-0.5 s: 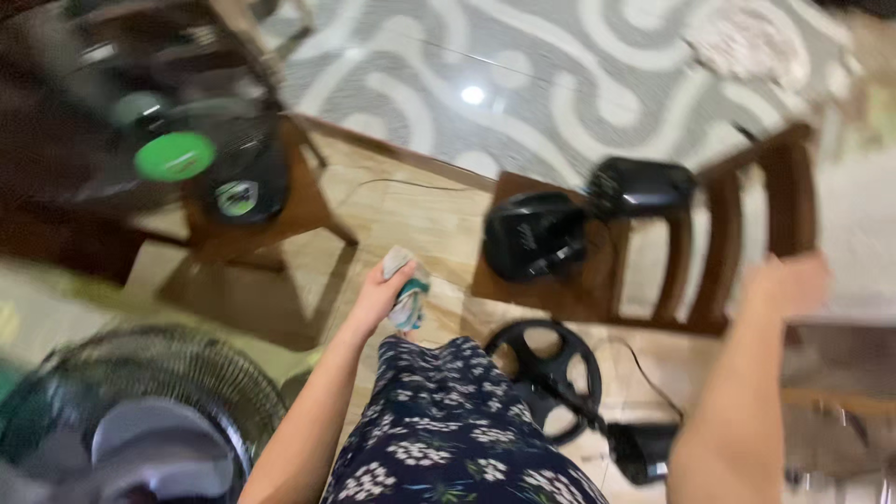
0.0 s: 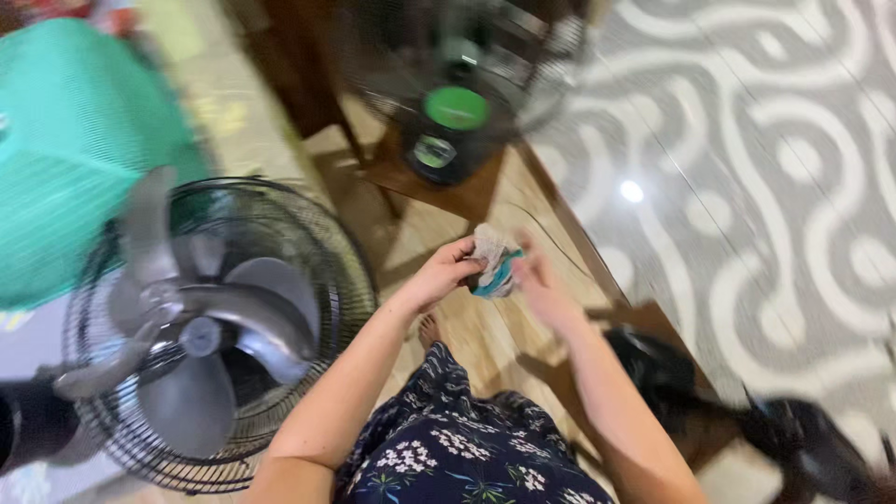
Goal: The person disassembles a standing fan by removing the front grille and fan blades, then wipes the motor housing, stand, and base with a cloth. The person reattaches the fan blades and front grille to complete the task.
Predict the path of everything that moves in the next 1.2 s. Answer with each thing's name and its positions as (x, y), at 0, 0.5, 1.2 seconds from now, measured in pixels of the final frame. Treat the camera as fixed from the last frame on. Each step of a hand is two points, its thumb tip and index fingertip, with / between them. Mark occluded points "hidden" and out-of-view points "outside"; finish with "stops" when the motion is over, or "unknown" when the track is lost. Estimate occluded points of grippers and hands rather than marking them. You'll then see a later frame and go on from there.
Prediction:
grey and teal cleaning cloth: (494, 263) (181, 207) (244, 181)
left hand: (478, 264)/(488, 247) (216, 219)/(188, 212) (334, 127)/(334, 122)
right hand: (524, 265)/(525, 246) (391, 304)/(382, 284) (604, 132)/(585, 134)

